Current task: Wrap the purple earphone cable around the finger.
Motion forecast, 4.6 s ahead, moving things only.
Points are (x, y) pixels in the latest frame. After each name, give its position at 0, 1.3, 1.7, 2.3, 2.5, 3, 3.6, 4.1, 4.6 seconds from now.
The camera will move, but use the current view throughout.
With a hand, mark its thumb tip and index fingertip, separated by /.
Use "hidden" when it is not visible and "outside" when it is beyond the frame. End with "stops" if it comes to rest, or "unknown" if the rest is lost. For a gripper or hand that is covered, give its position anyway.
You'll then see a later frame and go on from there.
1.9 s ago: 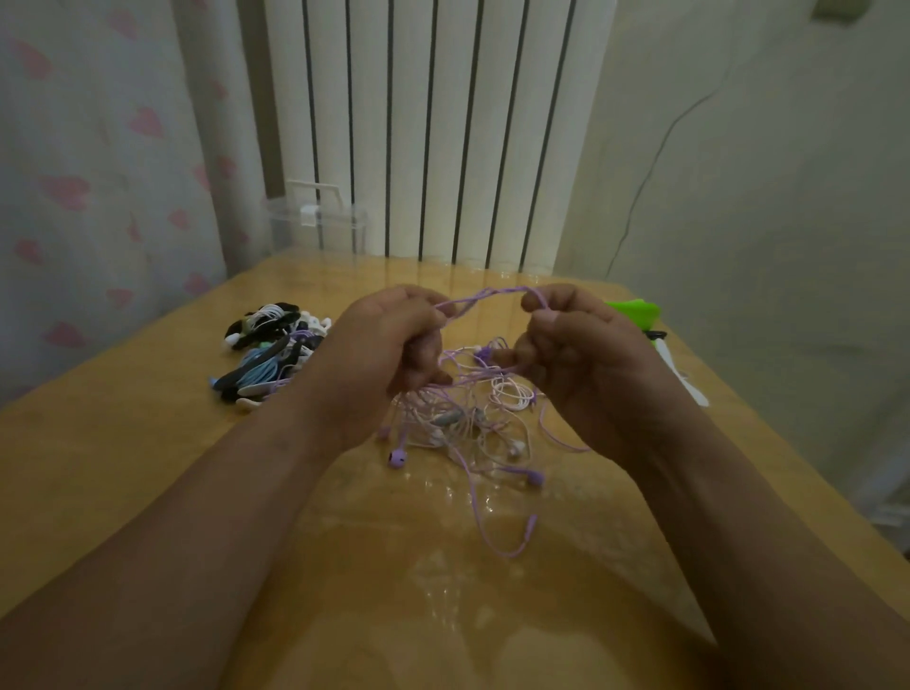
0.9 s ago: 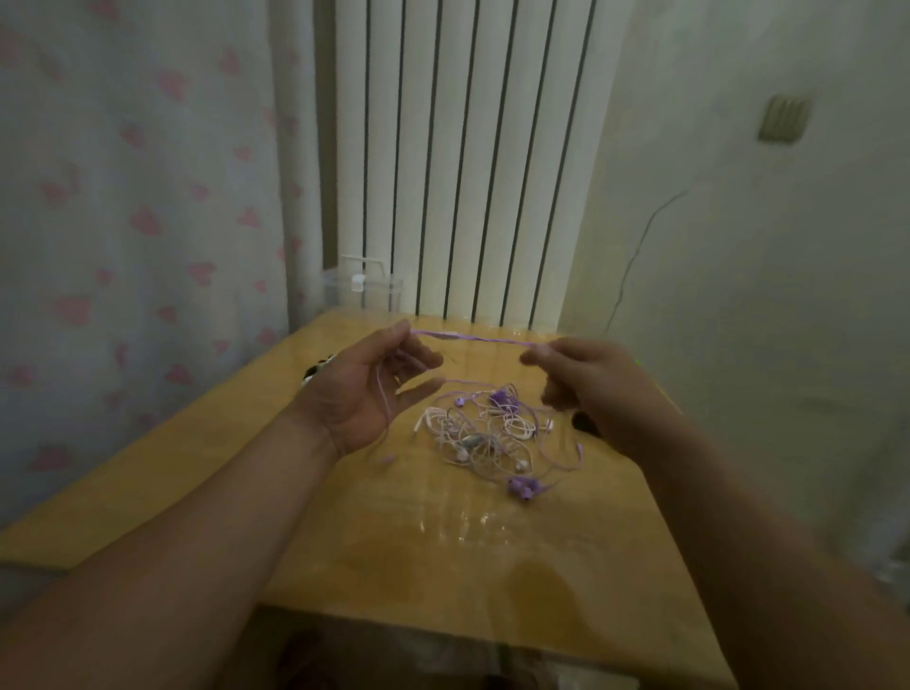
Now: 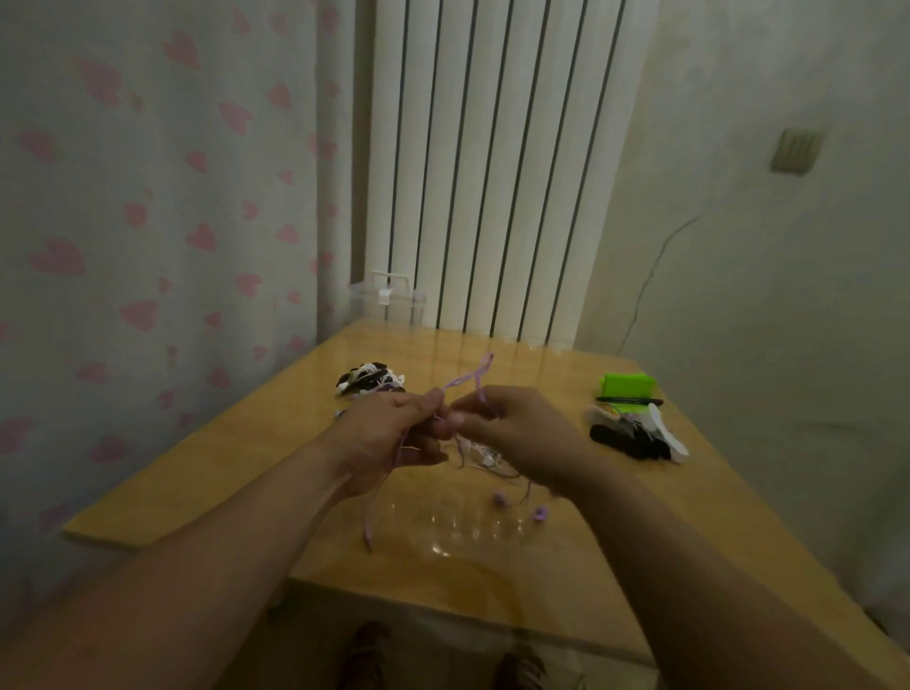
purple earphones with cable: (458, 398) (465, 407) (448, 425) (475, 424) (479, 424) (470, 423) (467, 397) (455, 379) (517, 438)
left hand: (440, 390)/(451, 419) (397, 378)/(397, 393) (368, 369)/(358, 391) (435, 467)/(404, 449) (421, 459)/(407, 457) (406, 435)/(393, 437) (360, 377)/(384, 411) (351, 286)/(365, 298) (455, 402)/(447, 396)
right hand: (450, 419)/(450, 416) (533, 403)/(531, 407) (516, 433)/(512, 436) (550, 386)/(542, 405) (549, 385)/(540, 408) (538, 390)/(528, 410) (527, 404)/(519, 410) (518, 407)/(501, 425) (517, 409)/(500, 432)

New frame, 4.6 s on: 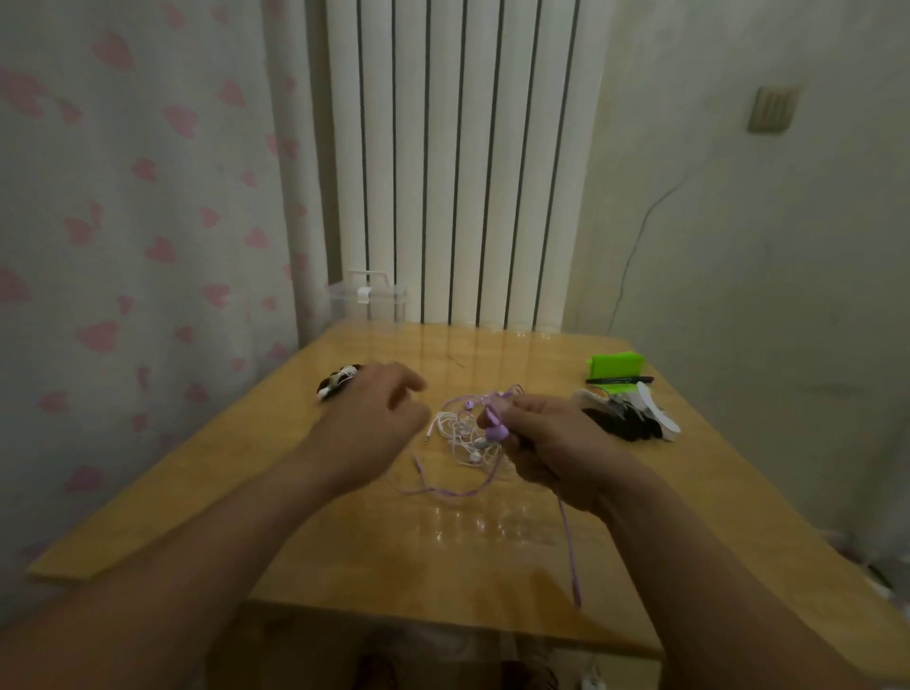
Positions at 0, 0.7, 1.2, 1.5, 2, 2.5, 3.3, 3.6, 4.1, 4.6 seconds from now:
purple earphones with cable: (496, 434) (467, 434) (442, 440) (419, 438) (414, 470) (425, 431) (444, 398) (444, 427) (428, 426) (474, 382)
left hand: (429, 401)/(422, 396) (463, 412)/(485, 438) (391, 422)/(404, 425) (373, 395)/(374, 403) (396, 462)/(396, 476) (404, 393)/(410, 425) (342, 392)/(322, 401) (295, 393)/(285, 400) (417, 353)/(422, 387) (454, 389)/(462, 405)
right hand: (495, 403)/(479, 429) (455, 434)/(456, 411) (482, 425)/(481, 432) (505, 419)/(505, 433) (586, 370)/(580, 377) (442, 409)/(446, 407) (587, 391)/(597, 388) (639, 411)/(651, 412) (505, 403)/(517, 386) (505, 348)/(502, 367)

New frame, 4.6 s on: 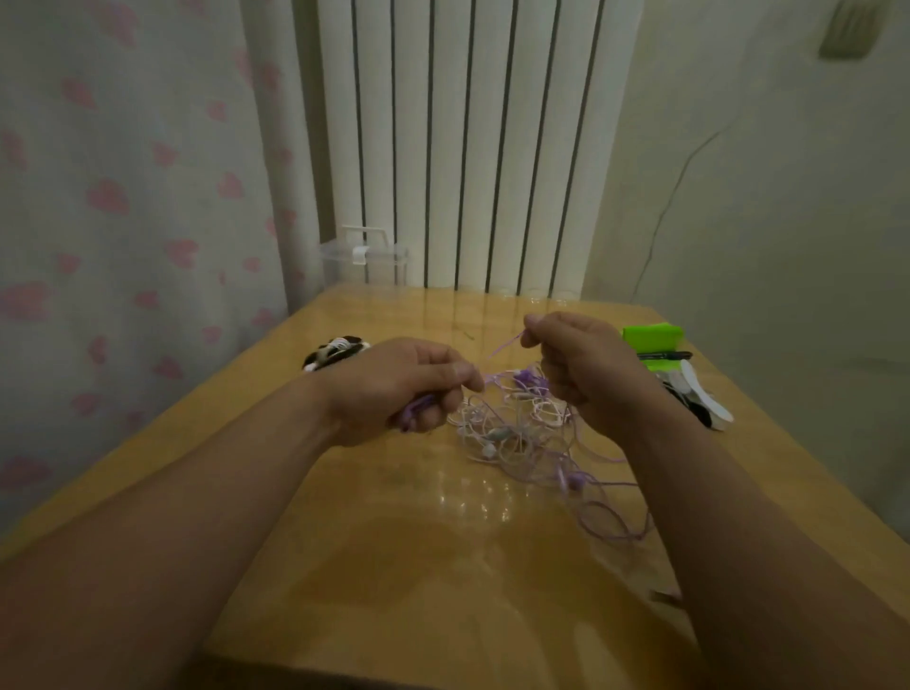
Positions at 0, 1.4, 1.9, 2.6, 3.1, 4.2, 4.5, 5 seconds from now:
purple earphones with cable: (491, 363) (473, 373) (501, 377) (465, 349) (499, 378) (503, 386) (468, 355) (477, 361)
left hand: (465, 372)/(476, 392) (472, 361)/(471, 314) (492, 389)/(519, 374) (466, 351)/(486, 315) (484, 390)/(513, 377) (492, 413)/(510, 412) (467, 352)/(496, 330) (475, 381)/(498, 366)
right hand: (530, 320)/(526, 344) (488, 382)/(480, 398) (523, 342)/(516, 346) (493, 358)/(478, 385) (519, 349)/(516, 353) (527, 358)/(515, 347) (499, 364)/(487, 375) (492, 381)/(488, 392)

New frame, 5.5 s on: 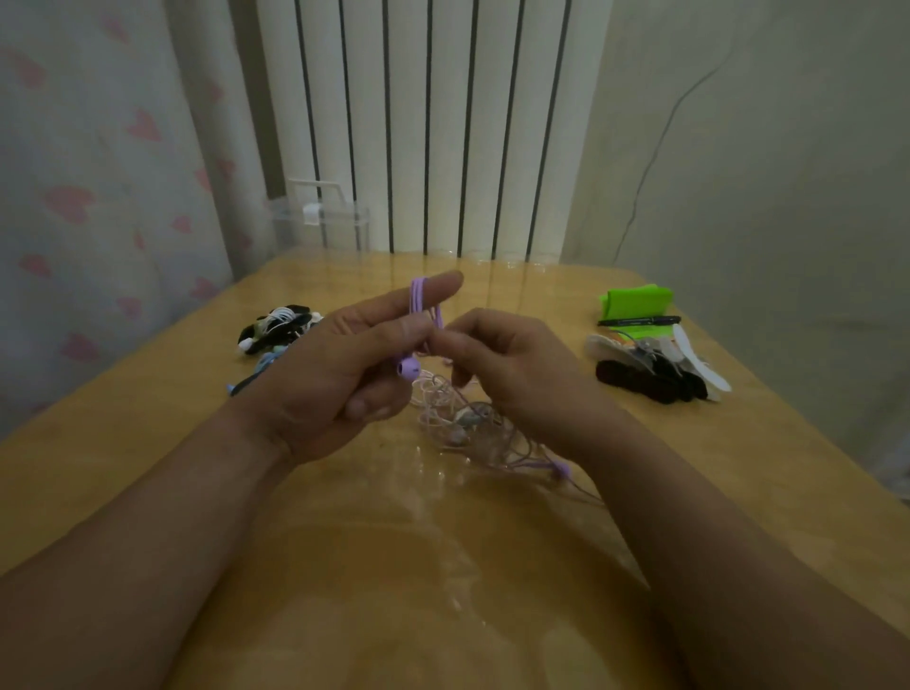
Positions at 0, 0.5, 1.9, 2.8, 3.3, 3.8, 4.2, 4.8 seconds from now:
purple earphones with cable: (421, 313) (447, 340) (410, 312) (435, 316) (452, 328) (443, 331) (450, 305) (463, 318)
black cable strap: (630, 380) (630, 380) (630, 380) (630, 380) (630, 380) (612, 373) (589, 334) (536, 357)
left hand: (419, 325)/(458, 291) (441, 348)/(436, 396) (412, 320)/(437, 294) (436, 334)/(454, 292) (450, 337)/(480, 337) (444, 347)/(468, 309) (444, 295)/(480, 304) (451, 312)/(468, 331)
right hand: (452, 332)/(437, 349) (468, 323)/(482, 347) (431, 363)/(430, 383) (442, 350)/(451, 330) (538, 308)/(514, 314) (613, 368)/(627, 367) (578, 316)/(584, 324) (502, 332)/(502, 351)

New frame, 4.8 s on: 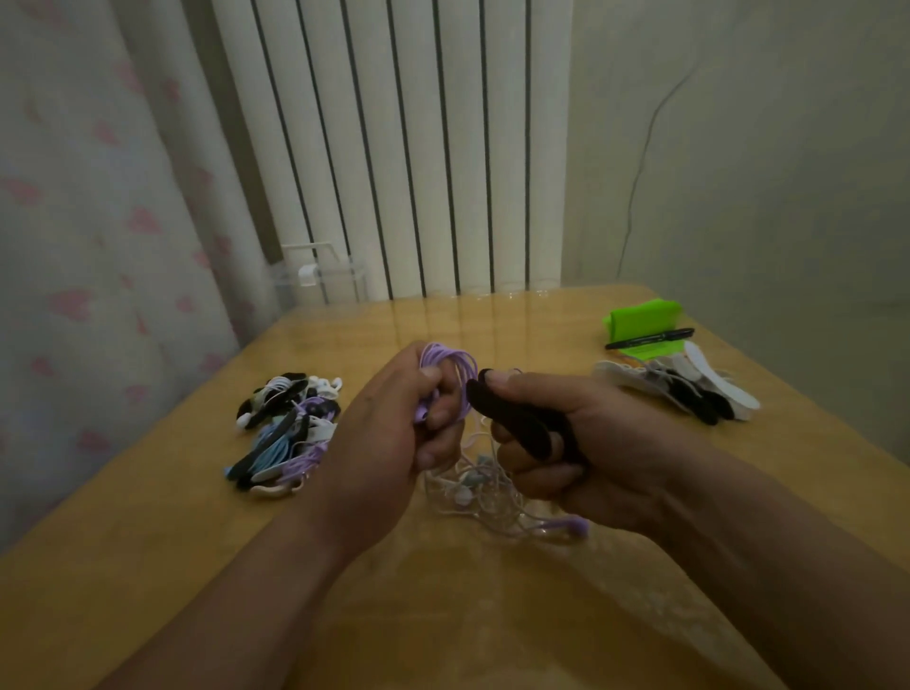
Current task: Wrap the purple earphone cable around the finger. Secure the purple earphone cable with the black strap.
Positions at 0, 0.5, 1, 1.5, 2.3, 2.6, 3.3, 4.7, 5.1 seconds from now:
purple earphones with cable: (446, 376) (449, 378) (468, 401) (492, 404) (462, 401) (467, 411) (464, 419) (444, 410) (437, 418)
black cable strap: (520, 418) (510, 420) (505, 420) (506, 399) (480, 391) (482, 408) (474, 424) (426, 408) (424, 404)
left hand: (433, 370)/(452, 390) (443, 381)/(449, 403) (457, 416)/(472, 447) (587, 482)/(513, 441) (465, 395)/(490, 394) (464, 409)/(503, 419) (474, 420)/(481, 416) (431, 393)/(478, 397) (425, 396)/(435, 432)
right hand: (487, 387)/(490, 407) (485, 377)/(460, 407) (498, 337)/(486, 391) (514, 332)/(474, 371) (475, 399)/(470, 400) (488, 406)/(480, 409) (488, 421)/(490, 417) (462, 454)/(444, 426) (474, 429)/(446, 415)

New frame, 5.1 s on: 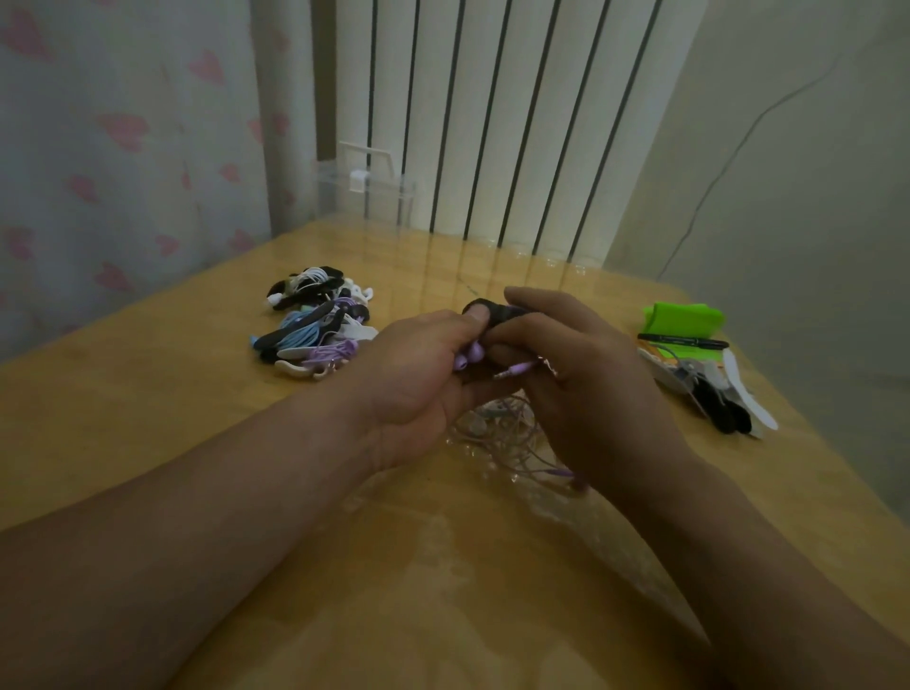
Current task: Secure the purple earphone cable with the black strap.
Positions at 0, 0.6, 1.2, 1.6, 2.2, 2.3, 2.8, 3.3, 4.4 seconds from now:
purple earphones with cable: (483, 341) (507, 321) (496, 332) (514, 322) (497, 319) (495, 320) (490, 307) (494, 314) (501, 326)
black cable strap: (495, 314) (520, 295) (515, 302) (526, 313) (517, 318) (514, 318) (510, 298) (511, 307) (522, 323)
left hand: (475, 319)/(480, 353) (492, 293)/(525, 308) (501, 282)/(518, 305) (497, 299)/(513, 299) (482, 286)/(510, 294) (472, 288)/(520, 298) (468, 282)/(512, 291) (478, 287)/(504, 296) (473, 301)/(518, 315)
right hand: (516, 363)/(493, 342) (543, 318)/(522, 304) (524, 336)/(508, 324) (572, 330)/(549, 284) (556, 330)/(537, 326) (550, 338)/(533, 335) (557, 316)/(533, 321) (557, 311)/(521, 308) (567, 328)/(564, 317)

